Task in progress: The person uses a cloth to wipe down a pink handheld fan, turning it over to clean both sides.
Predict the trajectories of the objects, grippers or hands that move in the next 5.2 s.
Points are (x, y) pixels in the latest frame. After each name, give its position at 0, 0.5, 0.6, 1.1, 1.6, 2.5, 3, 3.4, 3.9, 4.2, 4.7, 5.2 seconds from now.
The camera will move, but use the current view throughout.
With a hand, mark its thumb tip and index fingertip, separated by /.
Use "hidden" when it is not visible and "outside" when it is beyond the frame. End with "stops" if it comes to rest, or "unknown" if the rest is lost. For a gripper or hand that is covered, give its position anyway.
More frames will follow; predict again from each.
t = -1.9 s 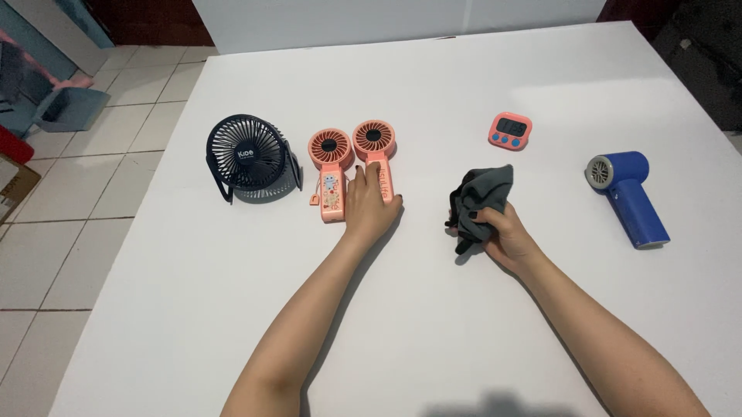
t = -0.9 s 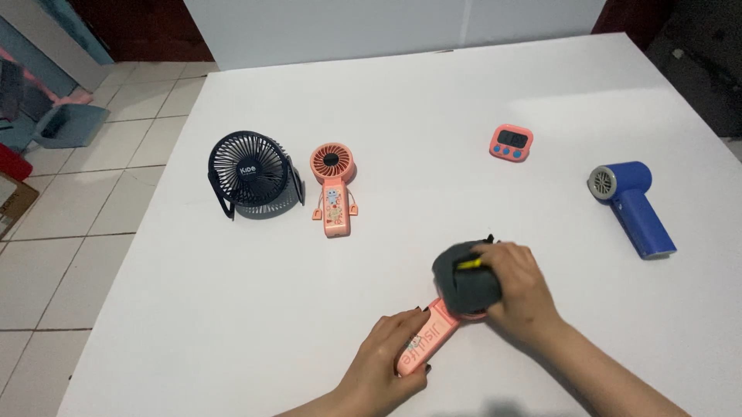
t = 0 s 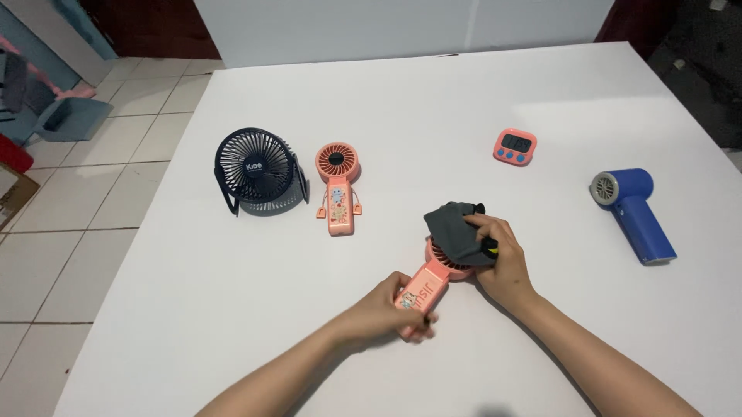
pink JisuLife handheld fan: (435, 276) (414, 264) (415, 265) (419, 264) (417, 270) (419, 265) (418, 265) (418, 266) (421, 265) (423, 256) (427, 261) (427, 261)
dark grey cleaning cloth: (459, 234) (410, 305) (407, 310) (410, 306) (432, 275) (421, 286) (412, 304) (411, 305) (402, 322) (407, 305) (418, 295) (409, 307)
left hand: (422, 317)/(415, 287) (379, 245)/(424, 253) (385, 251)/(420, 255) (382, 249)/(421, 259) (389, 257)/(421, 270) (388, 253)/(423, 261) (383, 247)/(422, 256) (383, 249)/(422, 258) (384, 248)/(424, 259) (386, 249)/(429, 267) stops
right hand: (475, 256)/(479, 240) (423, 335)/(403, 303) (432, 344)/(399, 317) (434, 338)/(398, 308) (435, 315)/(412, 279) (427, 324)/(404, 287) (428, 336)/(401, 298) (426, 335)/(400, 304) (424, 350)/(394, 329) (421, 345)/(396, 319) (419, 331)/(406, 301) (425, 337)/(396, 309)

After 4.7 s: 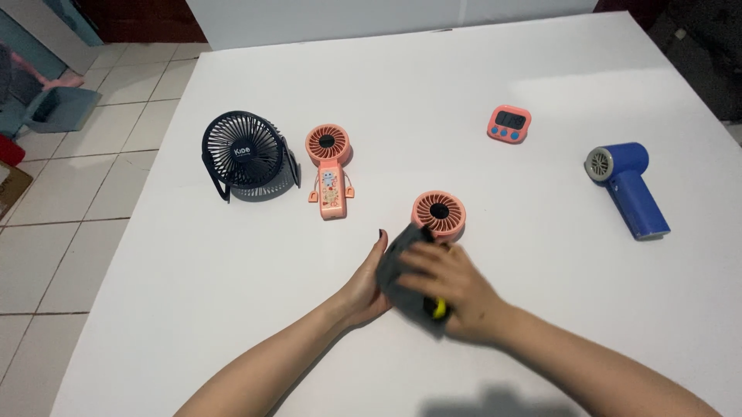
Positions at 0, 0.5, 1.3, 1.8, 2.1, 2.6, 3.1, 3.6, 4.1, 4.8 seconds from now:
dark grey cleaning cloth: (414, 278) (406, 290) (431, 249) (438, 239) (424, 255) (432, 244) (429, 249) (428, 249) (437, 238) (422, 265)
right hand: (416, 313)/(402, 284) (423, 319)/(393, 292) (432, 290)/(413, 254) (443, 267)/(423, 239) (429, 273)/(415, 247) (444, 271)/(425, 243) (447, 269)/(424, 240) (444, 273)/(420, 245) (455, 264)/(428, 234) (434, 291)/(413, 261)

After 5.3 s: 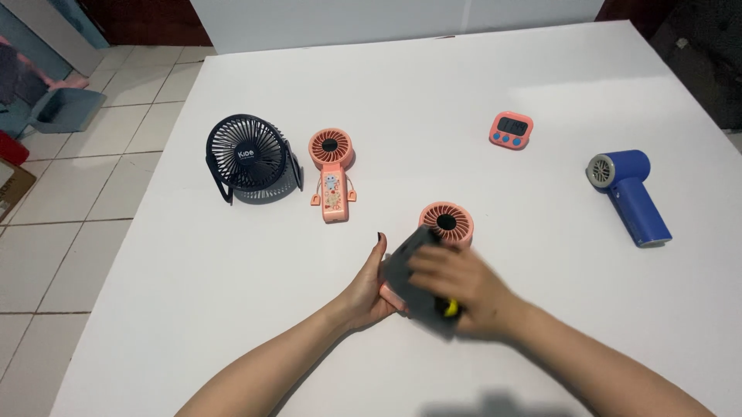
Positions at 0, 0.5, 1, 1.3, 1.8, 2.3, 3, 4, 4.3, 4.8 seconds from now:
dark grey cleaning cloth: (421, 280) (426, 268) (423, 273) (441, 250) (432, 257) (417, 277) (455, 222) (442, 227) (436, 243) (432, 246)
right hand: (436, 303)/(414, 277) (432, 297)/(417, 263) (442, 298)/(417, 270) (461, 278)/(432, 248) (446, 287)/(422, 255) (428, 306)/(408, 277) (479, 253)/(452, 220) (452, 256)/(434, 220) (455, 276)/(426, 237) (448, 277)/(422, 241)

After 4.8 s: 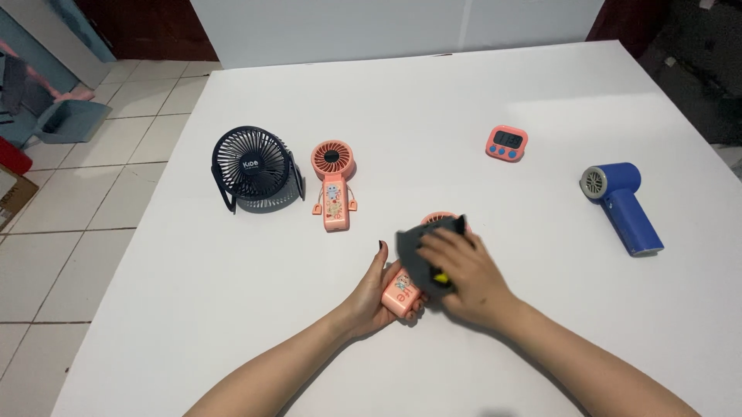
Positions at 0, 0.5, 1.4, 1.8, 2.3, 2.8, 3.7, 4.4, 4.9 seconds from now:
dark grey cleaning cloth: (431, 255) (423, 263) (443, 243) (450, 233) (452, 234) (449, 234) (444, 247) (443, 239) (446, 244)
right hand: (447, 286)/(422, 250) (430, 296)/(411, 258) (442, 271)/(436, 231) (447, 257)/(444, 223) (450, 259)/(449, 227) (450, 265)/(442, 227) (452, 279)/(439, 245) (446, 267)/(437, 234) (446, 272)/(443, 243)

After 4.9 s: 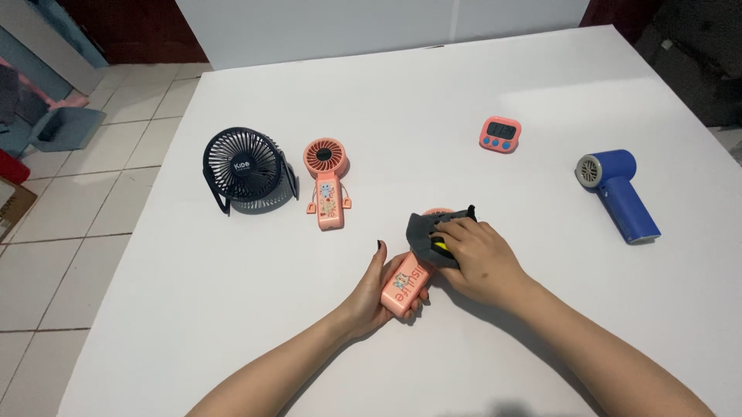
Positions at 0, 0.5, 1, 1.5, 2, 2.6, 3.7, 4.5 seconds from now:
dark grey cleaning cloth: (441, 237) (437, 240) (449, 229) (444, 226) (446, 228) (432, 252) (443, 232) (443, 234)
right hand: (441, 266)/(438, 237) (435, 270)/(432, 235) (451, 259)/(448, 224) (450, 252)/(439, 218) (456, 257)/(441, 219) (456, 275)/(427, 242) (461, 259)/(439, 224) (458, 264)/(438, 226)

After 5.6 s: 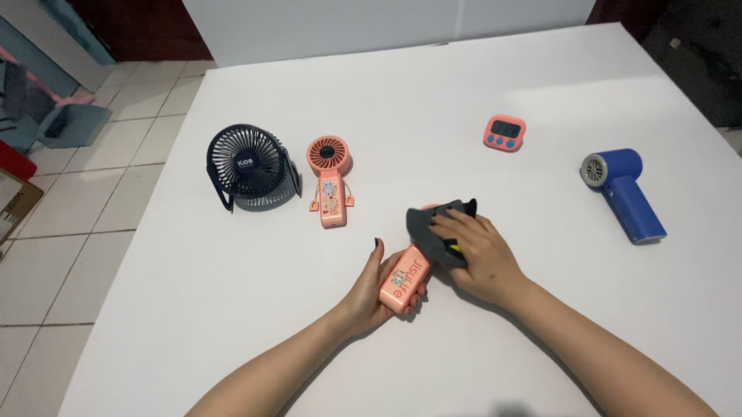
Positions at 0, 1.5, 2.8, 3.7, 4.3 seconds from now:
dark grey cleaning cloth: (439, 234) (441, 249) (444, 234) (446, 223) (436, 238)
right hand: (455, 260)/(435, 227) (461, 277)/(441, 247) (456, 259)/(439, 229) (453, 251)/(441, 218) (450, 270)/(429, 233)

